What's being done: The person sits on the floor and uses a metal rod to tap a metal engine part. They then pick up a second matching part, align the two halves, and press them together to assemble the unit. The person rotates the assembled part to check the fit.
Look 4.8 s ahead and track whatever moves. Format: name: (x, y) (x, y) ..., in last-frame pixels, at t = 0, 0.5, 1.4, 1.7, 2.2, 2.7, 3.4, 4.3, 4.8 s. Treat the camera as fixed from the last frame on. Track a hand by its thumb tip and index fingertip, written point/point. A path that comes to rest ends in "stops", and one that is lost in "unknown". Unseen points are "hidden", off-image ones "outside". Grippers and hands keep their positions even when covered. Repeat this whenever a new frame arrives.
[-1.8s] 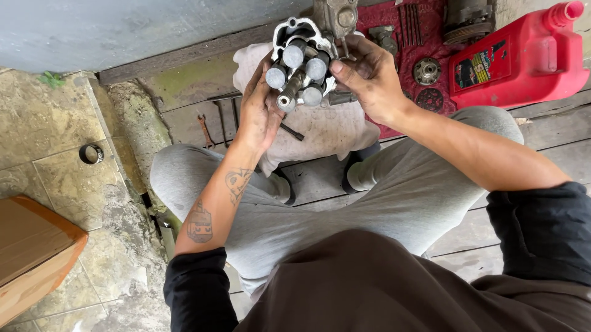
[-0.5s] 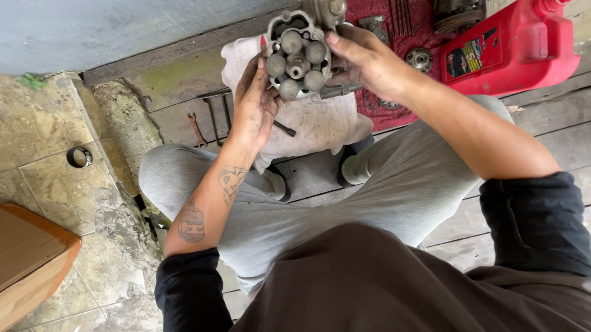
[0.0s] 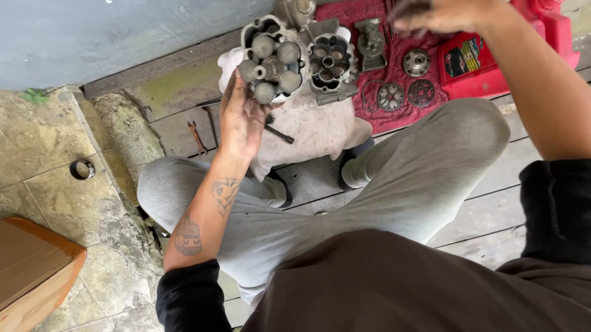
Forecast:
metal housing half with five pistons and shaft: (272, 61) (270, 54) (268, 46) (264, 44) (263, 43) (258, 42) (258, 42) (289, 53) (290, 57)
thin grey ring gasket: (377, 94) (377, 94) (378, 81) (404, 54) (372, 17) (329, 45) (343, 28) (283, 66) (277, 63)
left hand: (241, 79)/(253, 63) (234, 69)/(246, 64) (232, 61)/(244, 59) (228, 57)/(240, 55) (226, 64)/(244, 50) (220, 64)/(239, 50) (222, 67)/(238, 53) (246, 69)/(250, 47) (246, 70)/(255, 49)
right hand: (398, 27)/(390, 19) (379, 102)/(377, 72) (385, 92)/(380, 84) (405, 72)/(406, 70) (392, 1)/outside (344, 41)/(345, 19) (358, 12)/outside (301, 44)/(290, 26) (296, 44)/(288, 23)

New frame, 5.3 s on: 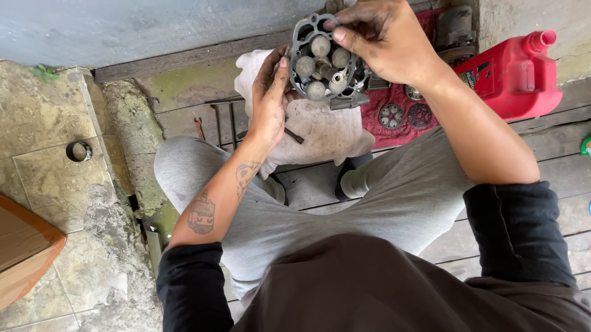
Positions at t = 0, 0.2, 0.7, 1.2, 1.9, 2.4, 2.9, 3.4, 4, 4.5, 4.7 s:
metal housing half with five pistons and shaft: (323, 58) (322, 59) (322, 59) (323, 60) (320, 61) (323, 64) (323, 66) (328, 68) stops
thin grey ring gasket: (323, 57) (323, 58) (323, 57) (323, 59) (320, 60) (324, 61) (328, 63) (328, 68) stops
right hand: (338, 36)/(330, 26) (338, 36)/(335, 24) (343, 39)/(337, 12) (351, 46)/(339, 22) (350, 51)/(336, 35) (352, 47)/(345, 33) (362, 87)/(335, 32) (336, 110)/(328, 15) (334, 107)/(326, 20) (336, 108)/(326, 23) (338, 107)/(330, 26)

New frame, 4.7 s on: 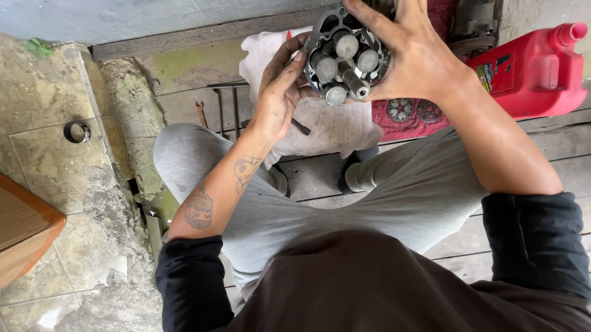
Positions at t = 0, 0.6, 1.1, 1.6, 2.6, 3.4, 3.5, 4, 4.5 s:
metal housing half with five pistons and shaft: (346, 55) (346, 58) (343, 64) (341, 67) (339, 63) (333, 57) (333, 56) (330, 53) (327, 44)
thin grey ring gasket: (346, 53) (347, 53) (345, 61) (343, 65) (378, 41) (393, 2) (394, 0) (371, 22) (329, 51)
left hand: (299, 60)/(311, 36) (302, 59)/(315, 38) (292, 52)/(314, 42) (296, 59)/(312, 52) (299, 60)/(315, 51) (293, 56)/(309, 49) (292, 54)/(309, 48) (289, 48)/(309, 49) (282, 48)/(299, 41)
right hand: (351, 97)/(349, 5) (348, 95)/(352, 4) (344, 112)/(344, 10) (348, 110)/(344, 12) (392, 96)/outside (412, 5)/outside (405, 8)/outside (368, 79)/outside (312, 104)/(363, 14)

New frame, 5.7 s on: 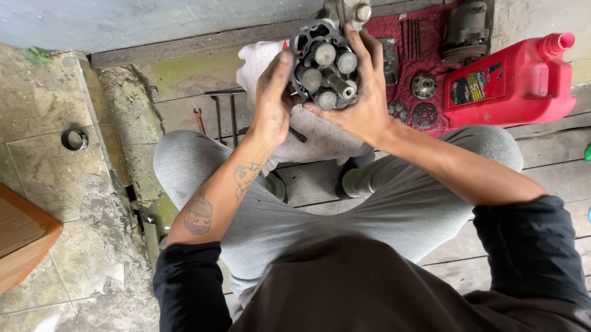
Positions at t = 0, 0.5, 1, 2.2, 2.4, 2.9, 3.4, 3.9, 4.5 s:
left hand: (286, 62)/(297, 41) (287, 59)/(304, 47) (291, 60)/(304, 50) (293, 64)/(305, 59) (290, 60)/(307, 51) (293, 61)/(306, 47) stops
right hand: (302, 104)/(350, 29) (315, 108)/(352, 40) (317, 114)/(351, 47) (323, 120)/(356, 64) (326, 118)/(357, 57) (323, 114)/(355, 55) (322, 114)/(354, 55) (324, 113)/(353, 51) (316, 110)/(345, 38)

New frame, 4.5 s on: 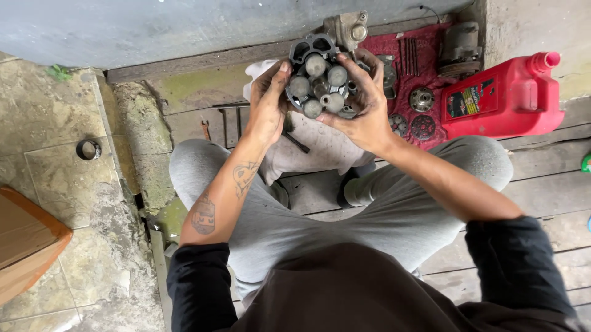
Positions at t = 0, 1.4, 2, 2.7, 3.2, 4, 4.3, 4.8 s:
metal housing half with five pistons and shaft: (320, 77) (331, 75) (326, 69) (329, 79) (343, 79) (395, 49) (399, 44) (420, 30)
thin grey ring gasket: (319, 74) (329, 72) (324, 67) (328, 75) (343, 77) (395, 49) (399, 43) (418, 30)
left hand: (285, 69)/(301, 63) (303, 61)/(311, 60) (290, 58)/(298, 64) (299, 68)/(305, 65) (322, 57)/(330, 68) (383, 21)/(381, 47) (385, 18)/(384, 27) outside/(352, 15)
right hand: (314, 120)/(339, 56) (321, 114)/(350, 60) (357, 81)/(346, 52) (360, 87)/(353, 72) (379, 61)/(357, 70) (431, 49)/(396, 33) (438, 43)/(404, 31) (458, 36)/(428, 20)

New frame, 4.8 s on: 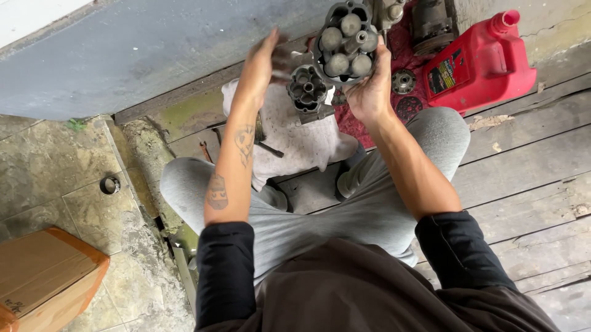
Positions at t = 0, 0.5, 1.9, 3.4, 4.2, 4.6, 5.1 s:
metal housing half with five pistons and shaft: (349, 42) (343, 44) (348, 42) (350, 51) (337, 55) (335, 56) (331, 60)
metal housing half with five cylinder bores: (307, 88) (306, 89) (253, 81) (209, 78) (238, 69) (248, 69) (271, 71)
thin grey ring gasket: (347, 42) (343, 43) (347, 42) (347, 46) (333, 53) (327, 55) (324, 58)
left hand: (274, 31)/(293, 39) (296, 89)/(288, 113) (223, 83)/(246, 64) (213, 86)/(184, 50) (238, 76)/(213, 39) (255, 76)/(229, 31) (284, 79)/(260, 32)
right hand: (382, 41)/(356, 31) (376, 44)/(348, 32) (387, 41)/(331, 31) (351, 88)/(340, 57) (327, 95)/(356, 24) (318, 96)/(353, 23) (316, 98)/(351, 26)

